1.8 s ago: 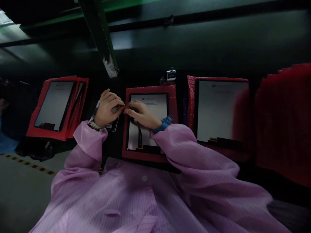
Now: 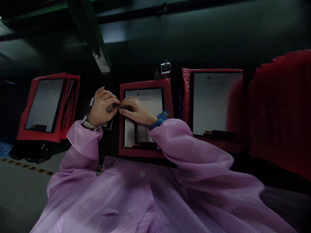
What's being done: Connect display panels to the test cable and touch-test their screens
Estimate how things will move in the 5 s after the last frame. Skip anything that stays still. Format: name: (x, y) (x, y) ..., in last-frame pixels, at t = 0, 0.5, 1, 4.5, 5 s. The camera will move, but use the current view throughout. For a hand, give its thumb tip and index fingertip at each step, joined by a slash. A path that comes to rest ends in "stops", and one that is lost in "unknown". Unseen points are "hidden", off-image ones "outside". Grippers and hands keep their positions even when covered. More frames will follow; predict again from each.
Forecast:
display panel with silver back: (143, 118) (143, 118) (143, 118) (125, 100) (141, 113)
black flex extension cable: (136, 129) (136, 128) (136, 123) hidden (130, 120)
orange ribbon test cable: (116, 106) (116, 105) (121, 95) stops
left hand: (118, 107)/(119, 105) (119, 105)/(119, 106) (115, 104)/(116, 90) unknown
right hand: (119, 110)/(125, 113) (120, 102)/(122, 113) (144, 82)/(133, 94) (112, 159)/(114, 131) (145, 152)/(162, 131)

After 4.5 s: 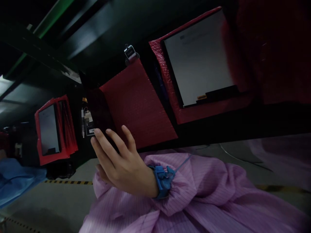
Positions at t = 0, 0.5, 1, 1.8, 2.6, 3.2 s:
display panel with silver back: (98, 107) (123, 110) (124, 110) (124, 108) (129, 111) (128, 111)
red bubble-wrap sleeve: (138, 107) (138, 107) (138, 107) (138, 107) (138, 107) (132, 111)
black flex extension cable: hidden (117, 120) (117, 122) (115, 121) (119, 129) (105, 126)
right hand: (99, 164)/(91, 140) (132, 147)/(130, 125) (135, 145)/(137, 126) (136, 144)/(136, 125) (146, 142)/(152, 118) (158, 127)/(161, 111)

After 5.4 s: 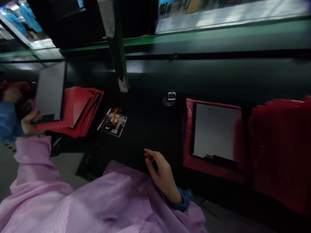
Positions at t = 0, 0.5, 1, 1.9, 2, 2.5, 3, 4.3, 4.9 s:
display panel with silver back: hidden (67, 101) (75, 103) stops
display panel with silver back: (215, 135) (215, 135) (215, 135) (215, 135) (215, 135) (215, 135) (215, 135) (215, 135) (241, 145)
red bubble-wrap sleeve: (214, 140) (214, 140) (214, 140) (214, 140) (214, 140) (214, 140) (214, 140) (234, 128) (217, 145)
right hand: (147, 159)/(143, 151) (147, 160)/(143, 156) (147, 162)/(143, 157) (168, 113)/(171, 98) (165, 103)/(175, 87) (166, 98)/(168, 86) (165, 97)/(168, 87) (203, 151)/(197, 150) (241, 198)/(239, 188)

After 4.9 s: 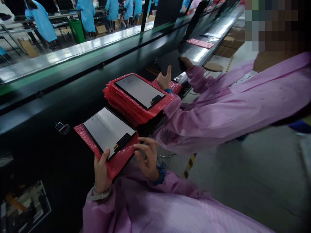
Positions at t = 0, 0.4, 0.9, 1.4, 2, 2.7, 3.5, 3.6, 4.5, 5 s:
display panel with silver back: (109, 133) (91, 170) (84, 173) (86, 155) (86, 156) (84, 155) (85, 151) (86, 155) (86, 160) (83, 158)
red bubble-wrap sleeve: (107, 140) (87, 179) (84, 184) (87, 163) (86, 163) (87, 164) (91, 162) (91, 162) (88, 162) (91, 166)
left hand: (107, 148)/(105, 145) (89, 204)/(87, 198) (85, 200)/(78, 190) (82, 180)/(75, 168) (82, 181)/(78, 171) (83, 182)/(77, 171) (71, 178)/(79, 172) (68, 179)/(78, 173) (66, 180)/(74, 178) outside
right hand: (135, 151)/(133, 147) (116, 168)/(108, 163) (103, 174)/(108, 170) (91, 131)/(89, 129) (93, 128)/(88, 128) (86, 133)/(85, 128) (87, 130)/(89, 126) (86, 133)/(88, 129) (87, 138)/(85, 135) (85, 138)/(84, 135)

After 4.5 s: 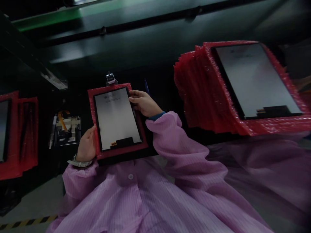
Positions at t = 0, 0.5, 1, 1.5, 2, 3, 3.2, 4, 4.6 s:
display panel with silver back: (117, 119) (116, 116) (115, 119) (112, 130) stops
left hand: (96, 125)/(103, 127) (63, 153)/(59, 146) (61, 162)/(55, 162) (61, 164)/(57, 163) (60, 167)/(59, 164) (67, 161)/(63, 161) (65, 160)/(63, 159) (64, 151)/(60, 146) (59, 150)/(58, 150)
right hand: (127, 99)/(126, 94) (126, 98)/(126, 94) (128, 103)/(126, 94) (126, 110)/(126, 101) (126, 111)/(126, 102) (126, 111)/(126, 101) (126, 111)/(126, 102) (125, 110)/(125, 102) (125, 108)/(123, 100)

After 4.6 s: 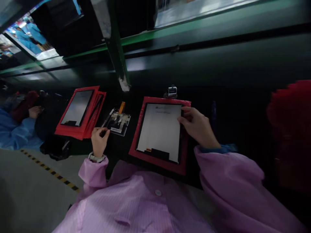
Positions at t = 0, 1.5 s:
black flex extension cable: (112, 124) (139, 129)
left hand: (108, 130)/(107, 130) (137, 122)/(135, 118)
right hand: (179, 118)/(180, 109) (174, 109)/(175, 100)

